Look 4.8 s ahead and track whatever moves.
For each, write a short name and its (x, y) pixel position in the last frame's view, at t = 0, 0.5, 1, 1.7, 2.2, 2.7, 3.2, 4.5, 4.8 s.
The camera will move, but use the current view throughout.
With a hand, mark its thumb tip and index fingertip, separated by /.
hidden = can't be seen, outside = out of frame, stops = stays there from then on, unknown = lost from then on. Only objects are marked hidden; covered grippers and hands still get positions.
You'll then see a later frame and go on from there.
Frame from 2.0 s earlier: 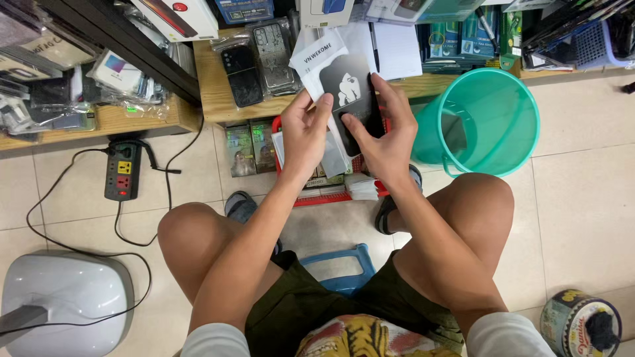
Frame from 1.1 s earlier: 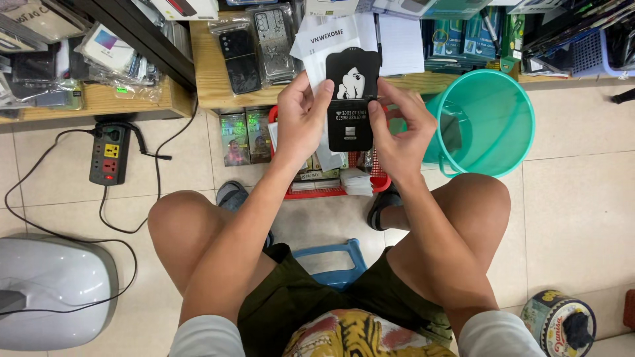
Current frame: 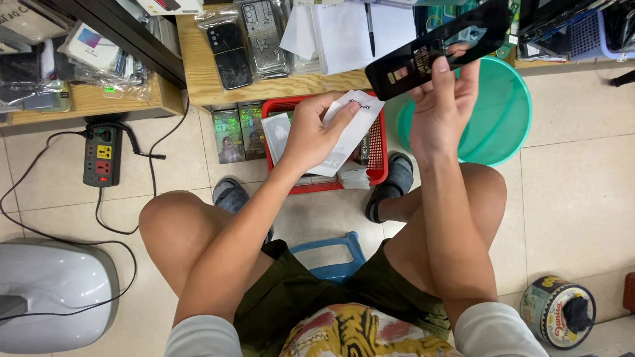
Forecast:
black screen protector with gorilla print: (439, 50) (423, 53) (413, 59) (356, 106) hidden hidden hidden hidden hidden
white paper sleeve: (343, 134) (347, 129) (344, 132) (342, 141) (332, 136) (337, 122) (318, 81) hidden hidden
left hand: (356, 104)/(361, 106) (359, 105)/(361, 114) (359, 106)/(343, 126) (359, 108)/(364, 110) (353, 97)/(352, 110) (354, 109)/(351, 97) (304, 72)/(277, 45) (284, 76)/(279, 59) (288, 74)/(284, 59)
right hand: (439, 59)/(448, 56) (425, 62)/(434, 50) (419, 64)/(425, 63) (399, 74)/(390, 58) (353, 111)/(360, 94) (363, 93)/(368, 91) (334, 98)/(331, 99) (307, 151)/(312, 145) (302, 145)/(305, 140)

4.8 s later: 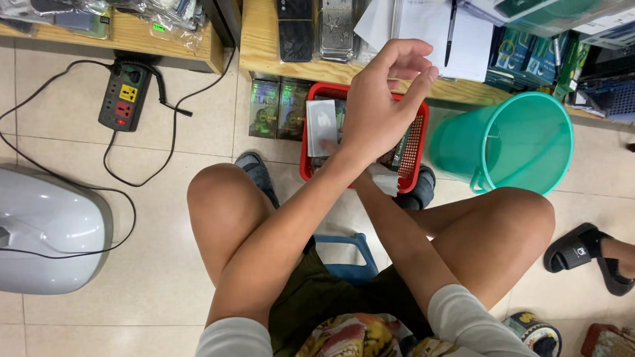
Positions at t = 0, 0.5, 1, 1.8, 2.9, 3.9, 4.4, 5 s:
black screen protector with gorilla print: hidden hidden hidden (482, 77) (617, 105) (488, 115) stops
white paper sleeve: hidden hidden (423, 101) (457, 92) (470, 111) (482, 71) (478, 68) (474, 67)
left hand: (434, 72)/(430, 55) (438, 77)/(431, 49) (463, 92)/(424, 54) (469, 120)/(458, 53) (482, 157)/(464, 67) (474, 92)/(483, 81) (469, 88)/(476, 78) (466, 86)/(473, 78)
right hand: (352, 139)/(355, 135) (383, 113)/(383, 110) (412, 173)/(432, 132) (501, 107)/(497, 100) outside (525, 112)/(464, 93) stops

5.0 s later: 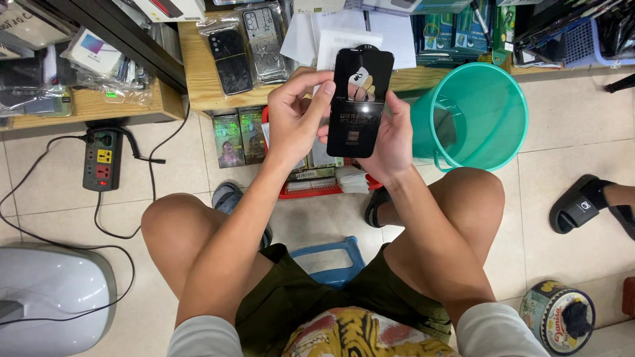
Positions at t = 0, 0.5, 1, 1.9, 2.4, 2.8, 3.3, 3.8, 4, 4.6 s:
black screen protector with gorilla print: (359, 102) (374, 88) (344, 81) (343, 85) (356, 83) (414, 70) (466, 57) (445, 62) (449, 65) (391, 108)
white paper sleeve: (331, 64) (329, 78) (312, 79) (308, 75) (324, 92) (342, 99) (357, 107) (358, 110) (356, 108) (336, 95)
left hand: (331, 82)/(336, 74) (328, 83)/(276, 42) (320, 79)/(330, 71) (318, 77)/(326, 75) (335, 87)/(337, 82) (341, 92)/(317, 117) (357, 109)/(341, 122) (360, 111)/(349, 119) (360, 109)/(354, 112) (344, 92)/(345, 94)
right hand: (391, 91)/(339, 86) (386, 100)/(368, 81) (359, 99)/(373, 64) (370, 96)/(375, 73) (347, 106)/(381, 61) (412, 79)/(410, 64) (462, 66)/(466, 59) (442, 72)/(448, 68) (445, 75)/(455, 71) (383, 117)/(390, 115)

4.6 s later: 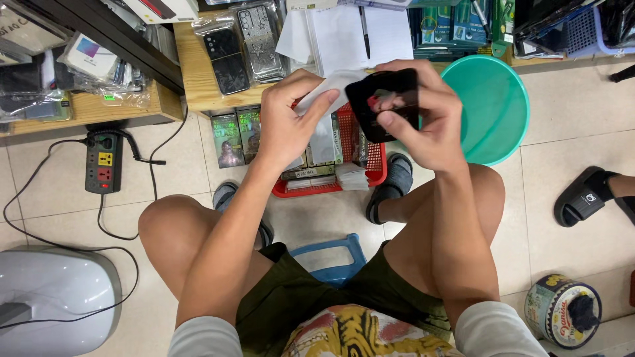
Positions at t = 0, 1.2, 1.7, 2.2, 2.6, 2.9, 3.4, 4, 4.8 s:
black screen protector with gorilla print: (383, 104) (423, 74) (436, 61) (431, 63) (411, 74) (402, 76) (378, 85) hidden hidden
white paper sleeve: (327, 93) (348, 105) (333, 124) (341, 119) (345, 125) (344, 141) (347, 140) (334, 137) (331, 125)
left hand: (335, 89)/(336, 92) (344, 132)/(327, 126) (344, 102)/(329, 122) (351, 108)/(352, 106) (361, 121)/(338, 127) (366, 124)/(348, 137) (362, 119)/(356, 131) (348, 105)/(349, 108) (350, 112)/(345, 102)
right hand: (375, 114)/(382, 111) (415, 81)/(415, 88) (433, 68)/(432, 65) (422, 68)/(423, 69) (400, 78)/(404, 84) (394, 78)/(399, 79) (415, 77)/(444, 22) (349, 117)/(350, 103) (352, 111)/(352, 97)

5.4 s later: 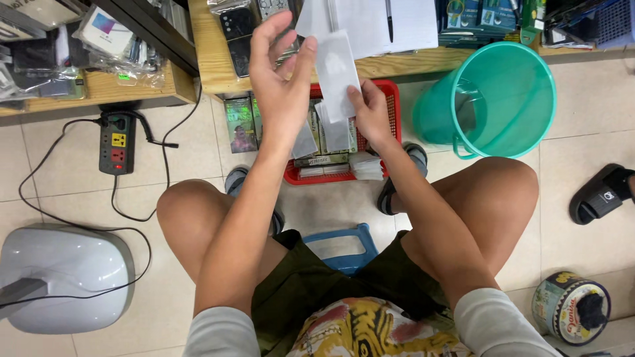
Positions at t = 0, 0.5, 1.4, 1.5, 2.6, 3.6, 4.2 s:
white paper sleeve: (337, 76) (335, 125) (341, 138) stops
black screen protector with gorilla print: hidden hidden hidden hidden (391, 62) (411, 53) (491, 35)
white paper sleeve: hidden hidden (296, 55) (303, 37) (370, 75) (376, 81) (361, 89)
left hand: (310, 40)/(290, 20) (309, 50)/(295, 32) (313, 53)/(289, 25) (317, 52)/(273, 19) (370, 104)/(357, 37) (378, 117)/(365, 52) (363, 76)/(346, 31)
right hand: (350, 86)/(344, 84) (341, 134)/(350, 138) (313, 89)/(320, 94) (316, 77)/(325, 87) (414, 58)/(403, 60) (450, 61)/(430, 41) (549, 36)/(502, 1)

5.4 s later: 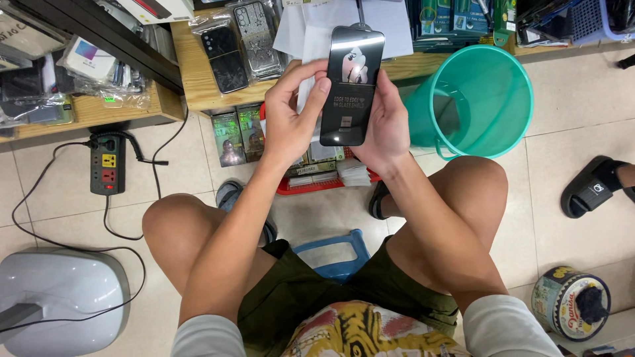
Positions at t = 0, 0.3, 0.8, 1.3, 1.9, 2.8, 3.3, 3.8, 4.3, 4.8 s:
black screen protector with gorilla print: (350, 86) (339, 78) (339, 76) (343, 78) (347, 80) (349, 64) (330, 69) stops
white paper sleeve: (316, 69) (300, 64) (298, 61) (300, 62) (303, 63) (322, 72) (292, 54) stops
left hand: (327, 80)/(330, 64) (310, 73)/(314, 58) (310, 72)/(313, 56) (313, 75)/(317, 61) (317, 80)/(320, 68) (330, 86)/(319, 54) (306, 72)/(265, 28) (305, 71)/(287, 36) (307, 72)/(297, 42) (308, 72)/(297, 43)
right hand: (380, 72)/(339, 62) (377, 68)/(322, 58) (363, 80)/(327, 71) (374, 75)/(329, 66) (376, 76)/(333, 67) (340, 84)/(362, 46) (361, 78)/(363, 54) (362, 80)/(362, 61) stops

